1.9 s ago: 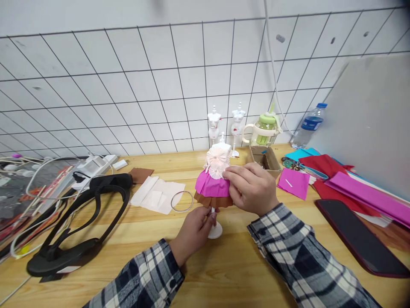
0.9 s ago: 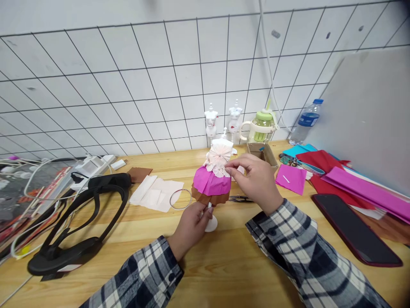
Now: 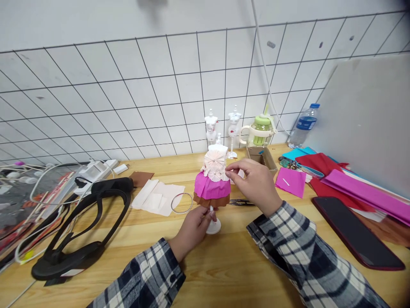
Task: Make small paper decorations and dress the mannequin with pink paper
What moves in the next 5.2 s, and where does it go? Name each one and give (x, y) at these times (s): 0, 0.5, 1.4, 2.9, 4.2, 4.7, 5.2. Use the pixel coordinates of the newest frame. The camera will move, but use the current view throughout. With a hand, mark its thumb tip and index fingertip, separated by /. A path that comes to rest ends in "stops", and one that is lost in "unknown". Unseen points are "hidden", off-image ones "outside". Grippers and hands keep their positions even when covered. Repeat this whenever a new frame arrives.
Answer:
small mannequin in pink paper dress: (213, 181) (209, 180) (201, 172) (206, 171) stops
left hand: (213, 212)/(215, 221) (211, 209)/(214, 215) (207, 194)/(210, 195) (213, 196)/(210, 188) (210, 196)/(215, 193) stops
right hand: (229, 173)/(227, 171) (235, 168)/(232, 162) (255, 185)/(252, 182) (217, 166)/(216, 163) (214, 176)/(219, 173) (214, 176)/(216, 174) (216, 178)/(217, 168)

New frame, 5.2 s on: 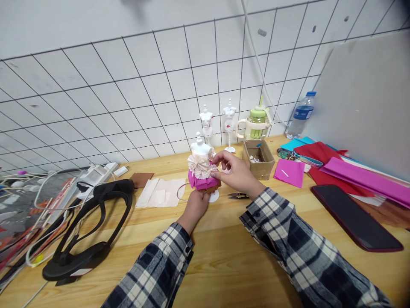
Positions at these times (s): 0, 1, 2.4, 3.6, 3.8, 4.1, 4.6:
thin roll of tape: (185, 192) (188, 204) (195, 220) (195, 223) (196, 223) (195, 222) (192, 216)
left hand: (210, 192)/(214, 188) (188, 213)/(189, 216) (205, 231)/(211, 225) (210, 231)/(212, 226) (211, 231)/(212, 229) (210, 230)/(213, 225) (200, 228)/(198, 234)
right hand: (213, 174)/(213, 164) (220, 207)/(216, 202) (207, 228)/(204, 217) (213, 226)/(207, 222) (213, 227)/(210, 227) (211, 224)/(207, 224) (211, 219)/(211, 222)

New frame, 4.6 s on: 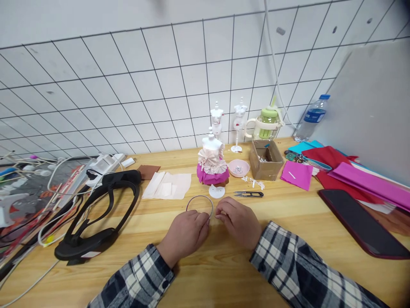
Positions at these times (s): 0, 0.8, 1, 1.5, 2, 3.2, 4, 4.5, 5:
thin roll of tape: (199, 209) (190, 194) stops
small white tape strip: hidden hidden hidden (214, 218) (215, 206) (215, 213) (212, 214) (212, 218) (236, 190)
left hand: (206, 221)/(204, 227) (192, 201)/(193, 197) (202, 208)/(203, 203) (212, 219)/(212, 221) (210, 216)/(218, 214) (214, 221)/(217, 218) (210, 217)/(214, 221) (210, 220)/(215, 222) (211, 220)/(217, 217)
right hand: (217, 213)/(218, 216) (220, 208)/(222, 211) (219, 213)/(220, 216) (217, 217)/(217, 219) (221, 210)/(219, 208) (217, 215)/(216, 218) (214, 219)/(211, 218) (216, 218)/(212, 220) (239, 189)/(238, 191)

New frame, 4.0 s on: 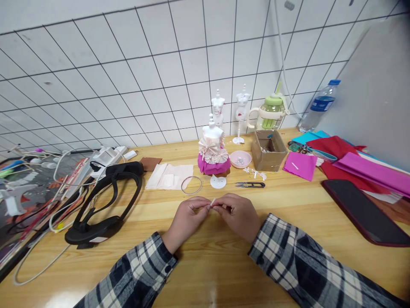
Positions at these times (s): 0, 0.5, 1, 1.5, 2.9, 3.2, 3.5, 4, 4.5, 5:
small white tape strip: (213, 203) (213, 207) (237, 180) hidden hidden hidden hidden hidden hidden hidden
right hand: (215, 207)/(212, 207) (216, 206)/(213, 209) (240, 179)/(239, 181) (263, 170)/(261, 169) (241, 165)/(238, 166) (239, 166)/(239, 168) (239, 167)/(238, 169) (240, 165)/(240, 167) (238, 166)/(237, 166) (236, 166)/(236, 168)

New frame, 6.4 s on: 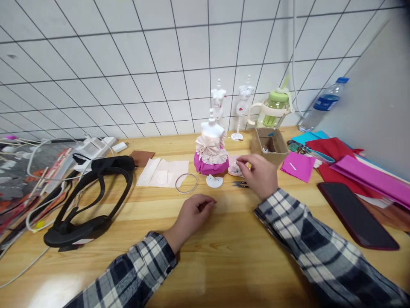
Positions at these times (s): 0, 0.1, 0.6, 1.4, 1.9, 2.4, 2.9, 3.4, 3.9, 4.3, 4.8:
right hand: (242, 166)/(240, 166) (243, 180)/(240, 179) (220, 205)/(214, 204) (219, 208)/(214, 206) (220, 206)/(216, 207) (220, 207)/(217, 208) (223, 209)/(221, 209) (223, 208)/(221, 207) (223, 202)/(221, 202) (220, 208)/(218, 209) (219, 209)/(215, 210)

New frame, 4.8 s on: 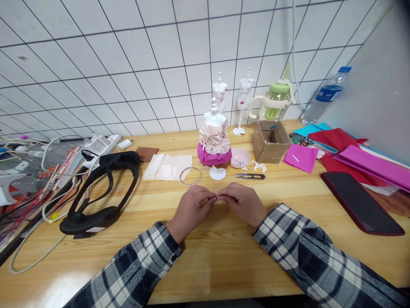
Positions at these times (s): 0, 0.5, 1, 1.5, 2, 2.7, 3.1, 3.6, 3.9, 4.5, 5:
left hand: (216, 199)/(218, 198) (219, 201)/(221, 200) (219, 197)/(222, 203) (221, 204)/(220, 206) (220, 207)/(219, 209) (212, 194)/(213, 190) (218, 175)/(214, 167) (218, 171)/(217, 173) stops
right hand: (221, 196)/(217, 197) (223, 195)/(217, 195) (223, 197)/(218, 196) (222, 203)/(214, 202) (222, 204)/(219, 204) (226, 192)/(227, 191) (231, 186)/(232, 186) (231, 150)/(228, 151) (229, 152)/(227, 153) stops

